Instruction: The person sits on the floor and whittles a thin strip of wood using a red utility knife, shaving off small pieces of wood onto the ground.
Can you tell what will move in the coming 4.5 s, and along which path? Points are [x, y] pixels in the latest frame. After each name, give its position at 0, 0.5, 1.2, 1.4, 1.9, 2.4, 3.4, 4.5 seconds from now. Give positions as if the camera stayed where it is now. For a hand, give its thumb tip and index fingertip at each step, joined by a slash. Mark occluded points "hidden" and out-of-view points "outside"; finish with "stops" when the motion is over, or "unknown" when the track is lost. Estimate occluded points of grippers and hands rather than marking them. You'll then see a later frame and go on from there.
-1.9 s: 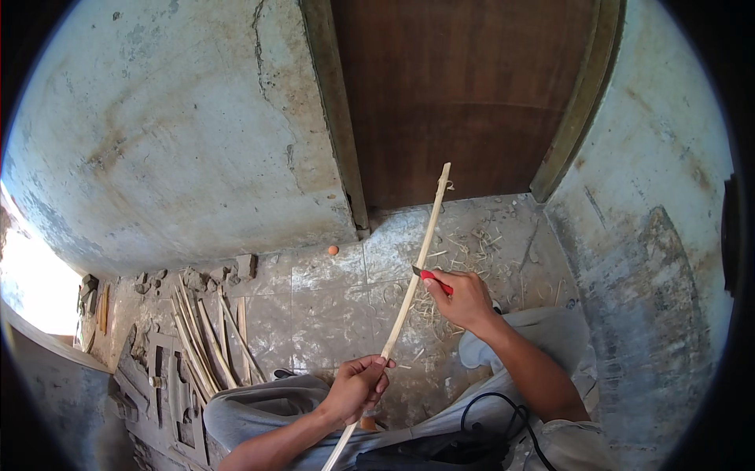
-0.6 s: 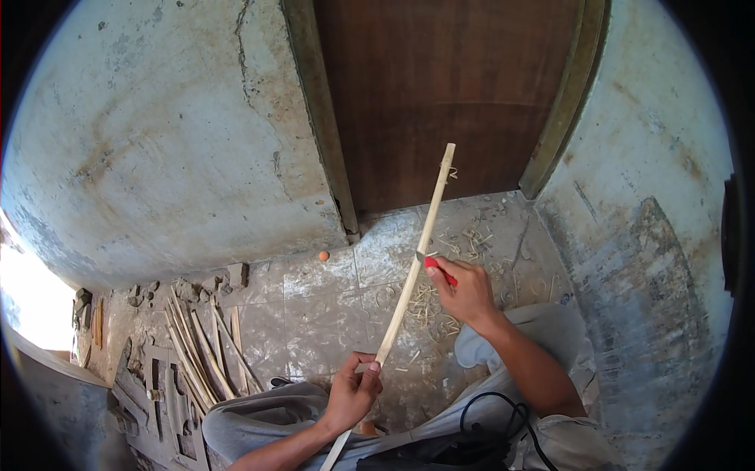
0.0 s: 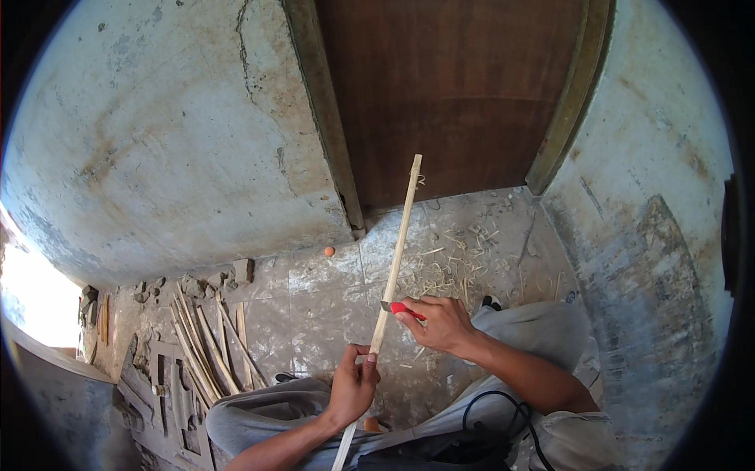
long thin wood strip: [383, 312] [398, 302] [384, 310] [386, 311] [411, 312] [401, 310] [380, 314] [434, 300]
red utility knife: [408, 312] [438, 272] [411, 308] [414, 301] [455, 252] [451, 253] [403, 314] [495, 226]
left hand: [374, 356]/[371, 355] [376, 361]/[374, 360] [372, 353]/[369, 356] [374, 355]/[371, 359] [383, 373]/[380, 374] [379, 361]/[377, 357] [373, 357]/[378, 355] [388, 382]/[387, 371]
right hand: [402, 318]/[405, 304] [428, 273]/[429, 263] [405, 313]/[409, 302] [408, 303]/[412, 292] [449, 251]/[452, 247] [453, 252]/[446, 258] [403, 319]/[409, 302] [490, 221]/[492, 219]

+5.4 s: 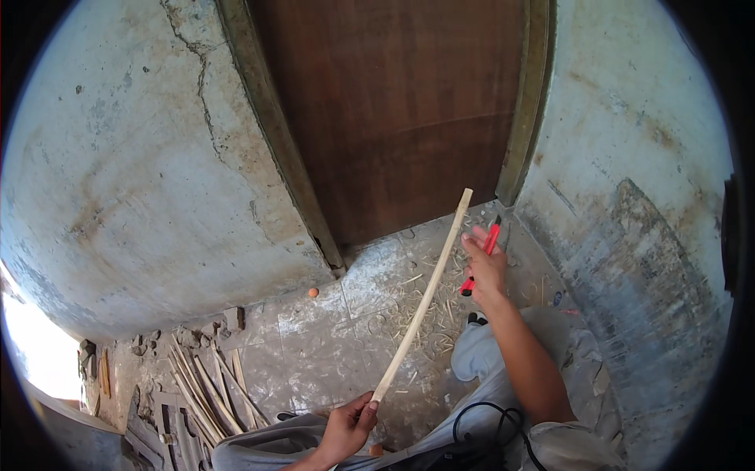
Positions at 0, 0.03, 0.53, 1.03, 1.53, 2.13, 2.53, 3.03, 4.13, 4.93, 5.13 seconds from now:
long thin wood strip: [416, 325] [418, 324] [426, 326] [428, 327] [429, 326] [429, 328] [428, 327] [432, 332] [418, 332] [390, 340] [380, 332]
red utility knife: [484, 254] [486, 251] [488, 235] [484, 248] [488, 251] [506, 246] [484, 231] [492, 230] [475, 233] [510, 240] [481, 237]
left hand: [376, 405]/[383, 401] [377, 405]/[383, 401] [378, 408]/[382, 398] [383, 409]/[389, 402] [384, 409]/[390, 403] [380, 408]/[382, 398] [382, 410]/[380, 399] [384, 414]/[383, 403] [379, 410]/[375, 399] [367, 399]/[376, 399] [362, 392]/[373, 392]
right hand: [461, 237]/[462, 236] [464, 234]/[468, 232] [468, 234]/[471, 233] [475, 232]/[471, 239] [481, 232]/[478, 239] [500, 226]/[498, 227] [474, 231]/[481, 221] [479, 230]/[483, 232] [463, 236]/[468, 232] [499, 221]/[496, 223] [464, 240]/[468, 230]

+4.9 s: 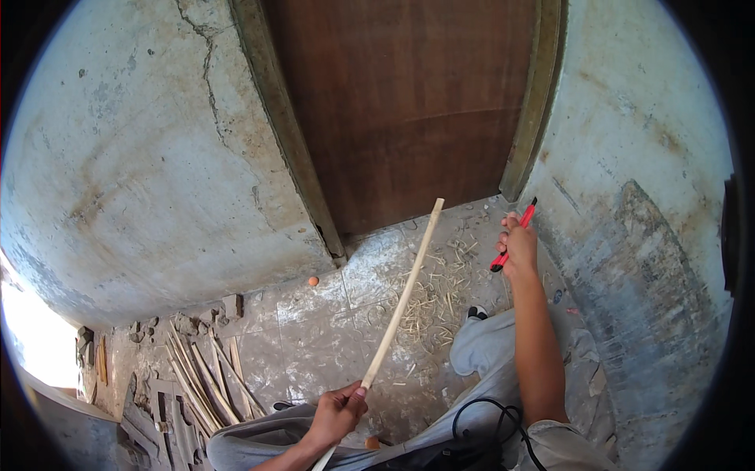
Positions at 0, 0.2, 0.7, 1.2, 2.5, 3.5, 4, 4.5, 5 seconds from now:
long thin wood strip: [392, 331] [382, 322] [362, 330] [361, 328] [364, 329] [361, 320] [369, 319] [356, 323] [360, 326]
red utility knife: [516, 234] [486, 230] [396, 317] [383, 340] [379, 349] [381, 347] [386, 319] [385, 343] [380, 344]
left hand: [366, 390]/[375, 390] [361, 383]/[372, 383] [350, 375]/[363, 373] [350, 371]/[362, 367] [350, 369]/[367, 366] [355, 370]/[367, 365] [360, 375]/[373, 372] [349, 367]/[363, 366] [357, 372]/[369, 369]
right hand: [505, 215]/[502, 217] [469, 233]/[473, 223] [390, 320]/[392, 307] [377, 347]/[386, 341] [375, 356]/[383, 352] [374, 357]/[383, 351] [381, 334]/[389, 330] [377, 349]/[385, 343] [375, 352]/[382, 347]

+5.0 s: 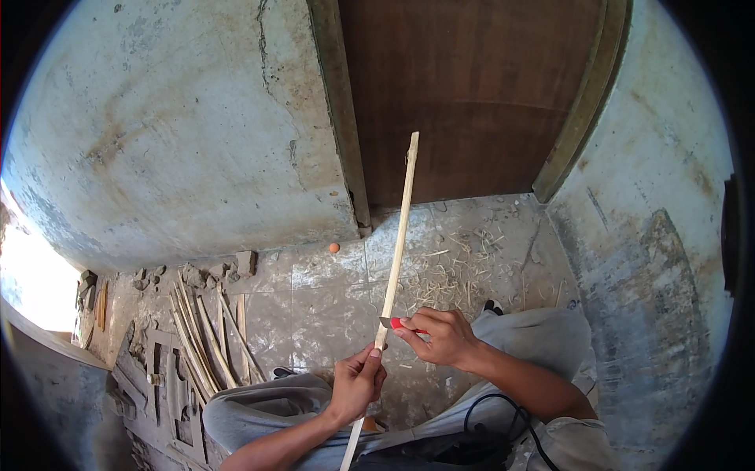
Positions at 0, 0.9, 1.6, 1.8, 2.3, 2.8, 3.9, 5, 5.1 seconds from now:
long thin wood strip: [388, 303] [385, 301] [422, 309] [425, 305] [427, 303] [422, 306] [440, 313] [400, 303] [396, 302]
red utility knife: [407, 325] [404, 317] [464, 251] [474, 250] [480, 239] [475, 240] [513, 223] [436, 271] [430, 294]
left hand: [377, 351]/[389, 349] [376, 348]/[389, 345] [395, 374]/[405, 372] [393, 370]/[402, 365] [389, 372]/[400, 371] [386, 374]/[398, 379] [389, 387]/[397, 389] [377, 356]/[383, 357] [375, 355]/[382, 356]
right hand: [400, 333]/[409, 328] [399, 325]/[405, 320] [453, 254]/[461, 258] [463, 246]/[473, 252] [472, 237]/[481, 242] [468, 239]/[477, 241] [508, 218]/[515, 223] [437, 273]/[441, 274] [419, 294]/[427, 291]

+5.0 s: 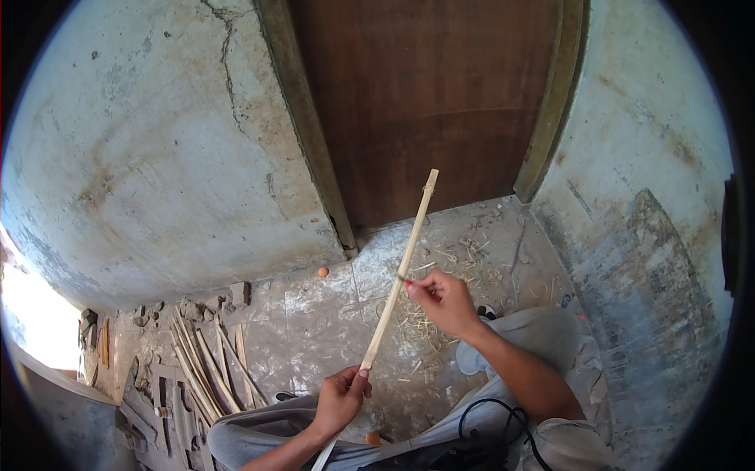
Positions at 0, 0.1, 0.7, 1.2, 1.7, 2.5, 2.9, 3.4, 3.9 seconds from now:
long thin wood strip: [383, 320] [379, 319] [375, 317] [376, 313] [375, 315] [379, 315] [382, 314] [397, 321] [420, 320]
red utility knife: [413, 286] [410, 308] [398, 329] [398, 329] [396, 328] [401, 312] [407, 302] [430, 276] [469, 242]
left hand: [366, 373]/[373, 373] [364, 371]/[371, 372] [360, 369]/[375, 371] [365, 371]/[375, 367] [366, 376]/[374, 376] [370, 379]/[379, 379] [373, 383]/[381, 384] [382, 397]/[389, 393] [383, 406]/[391, 401]
right hand: [414, 288]/[419, 288] [399, 310]/[407, 306] [389, 335]/[402, 328] [391, 337]/[400, 329] [388, 335]/[398, 331] [394, 316]/[404, 311] [398, 306]/[409, 301] [418, 277]/[430, 276] [458, 238]/[467, 241]

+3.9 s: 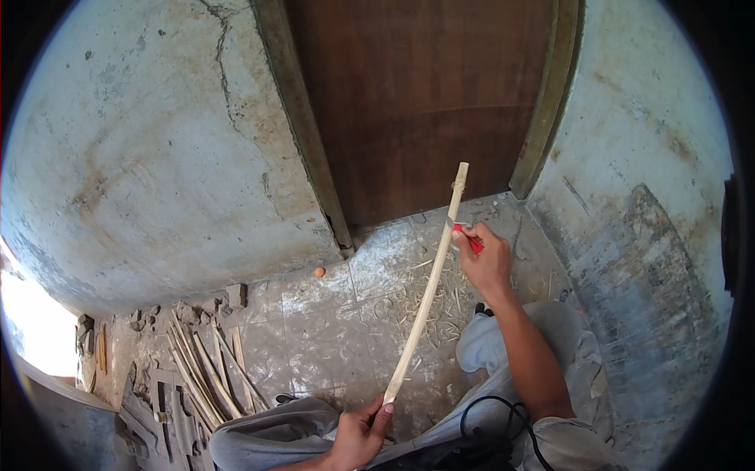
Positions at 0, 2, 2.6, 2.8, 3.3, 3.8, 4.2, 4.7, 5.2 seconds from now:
long thin wood strip: [421, 318] [373, 310] [369, 312] [369, 312] [376, 315] [404, 317] [407, 314] [406, 310] [414, 313]
red utility knife: [468, 238] [390, 339] [390, 334] [389, 332] [399, 314] [444, 260] [453, 244] [450, 259] [459, 248]
left hand: [387, 406]/[394, 401] [366, 373]/[371, 368] [368, 375]/[375, 371] [369, 375]/[376, 374] [374, 382]/[379, 381] [382, 394]/[386, 392] [380, 391]/[386, 382] [378, 389]/[384, 382] [382, 396]/[388, 393]
right hand: [457, 234]/[466, 236] [384, 347]/[393, 340] [382, 342]/[391, 337] [382, 340]/[393, 334] [390, 316]/[401, 312] [432, 258]/[442, 259] [451, 241]/[452, 250] [438, 259]/[449, 258] [449, 246]/[458, 248]

